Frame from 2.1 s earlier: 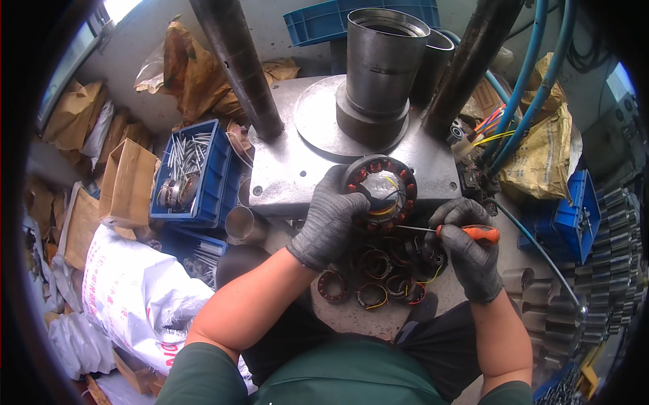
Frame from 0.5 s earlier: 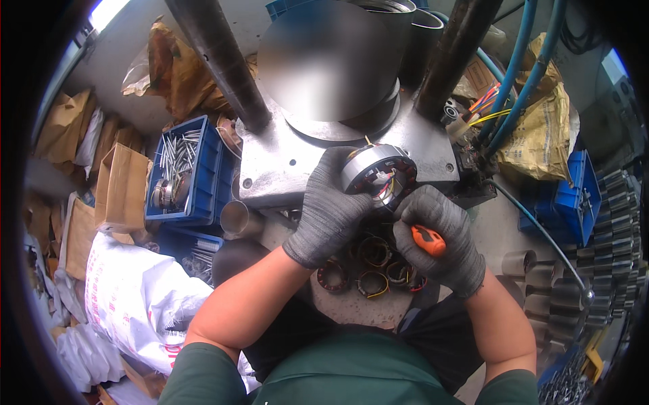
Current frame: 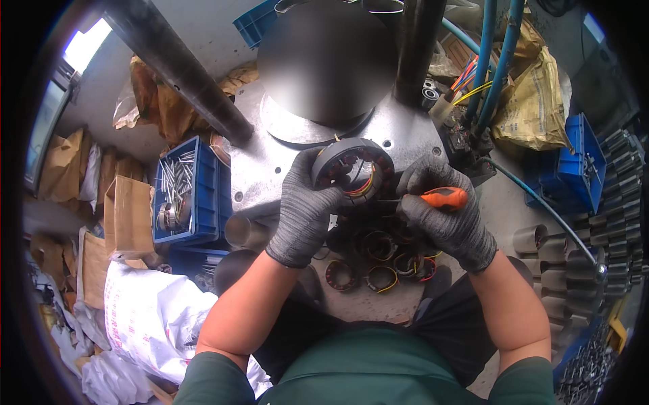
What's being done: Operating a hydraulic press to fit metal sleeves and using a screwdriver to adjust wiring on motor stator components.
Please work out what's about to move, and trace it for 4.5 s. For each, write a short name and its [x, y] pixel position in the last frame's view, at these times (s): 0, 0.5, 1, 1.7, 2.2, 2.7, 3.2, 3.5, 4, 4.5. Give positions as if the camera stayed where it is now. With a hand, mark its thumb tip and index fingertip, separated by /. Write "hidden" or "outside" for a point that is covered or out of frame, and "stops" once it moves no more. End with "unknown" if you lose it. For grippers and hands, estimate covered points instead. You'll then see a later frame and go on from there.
ring-shaped motor stator with wires: [354, 173] [352, 172] [364, 182] [347, 170] [347, 171] [339, 170] [336, 167] [343, 166] [330, 162] [331, 163]
orange-handled screwdriver: [429, 199] [413, 221] [413, 186] [416, 216] [415, 220] [423, 205] [418, 218] [409, 229] [427, 198] [436, 196]
left hand: [338, 196]/[335, 151] [337, 193]/[337, 154] [357, 204]/[349, 160] [337, 181]/[333, 152] [333, 187]/[333, 151] [329, 182]/[327, 154] [323, 182]/[323, 154] [334, 191]/[322, 148] [314, 179]/[318, 155] [317, 180]/[318, 143]
right hand: [403, 204]/[411, 193] [394, 223]/[397, 212] [388, 210]/[397, 203] [398, 221]/[399, 210] [398, 226]/[397, 215] [396, 214]/[401, 195] [395, 222]/[397, 209] [392, 221]/[389, 211] [406, 211]/[413, 196] [418, 201]/[421, 186]

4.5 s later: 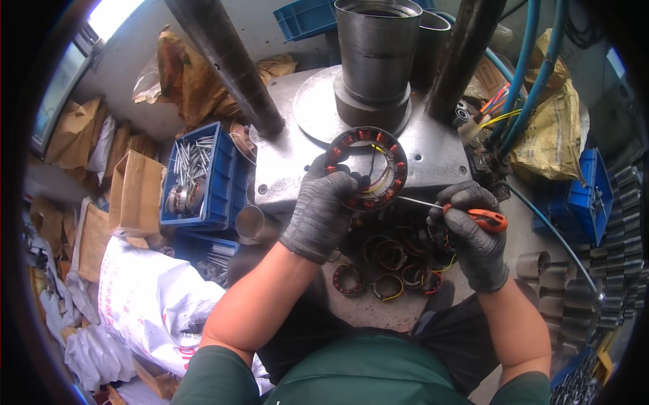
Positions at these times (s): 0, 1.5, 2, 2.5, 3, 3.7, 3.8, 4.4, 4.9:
ring-shaped motor stator with wires: [366, 168] [377, 172] [382, 176] [381, 178] [381, 180] [382, 179] [383, 180] [387, 177] [380, 179]
orange-handled screwdriver: [467, 214] [446, 232] [457, 222] [460, 212] [444, 214] [456, 230] [453, 231] [456, 226] [473, 214]
left hand: [352, 183]/[353, 147] [365, 195]/[359, 150] [368, 198]/[369, 155] [368, 198]/[366, 156] [368, 194]/[371, 161] [372, 196]/[370, 157] [370, 196]/[368, 156] [372, 200]/[369, 155] [366, 195]/[370, 158]
right hand: [449, 217]/[453, 203] [422, 231]/[429, 218] [435, 221]/[436, 215] [431, 210]/[434, 203] [426, 212]/[422, 212] [432, 234]/[437, 222] [430, 235]/[435, 223] [426, 235]/[431, 222] [448, 213]/[456, 201]

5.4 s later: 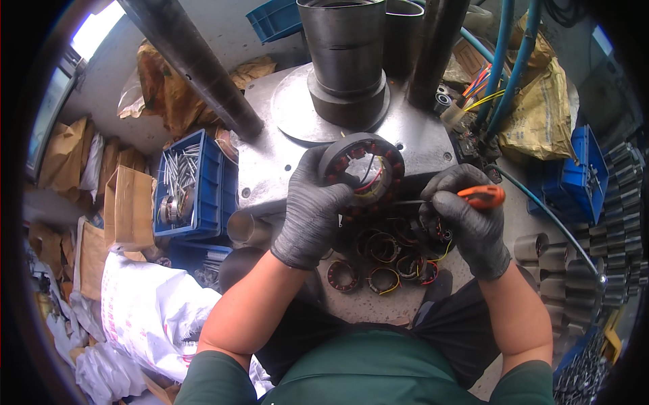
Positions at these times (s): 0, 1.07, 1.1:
ring-shaped motor stator with wires: [362, 173] [344, 153] [344, 154]
orange-handled screwdriver: [464, 197] [433, 190] [430, 192]
left hand: [348, 192]/[345, 151] [340, 164]/[334, 135] [340, 162]/[334, 135]
right hand: [435, 203]/[438, 191] [415, 196]/[419, 184] [412, 196]/[415, 182]

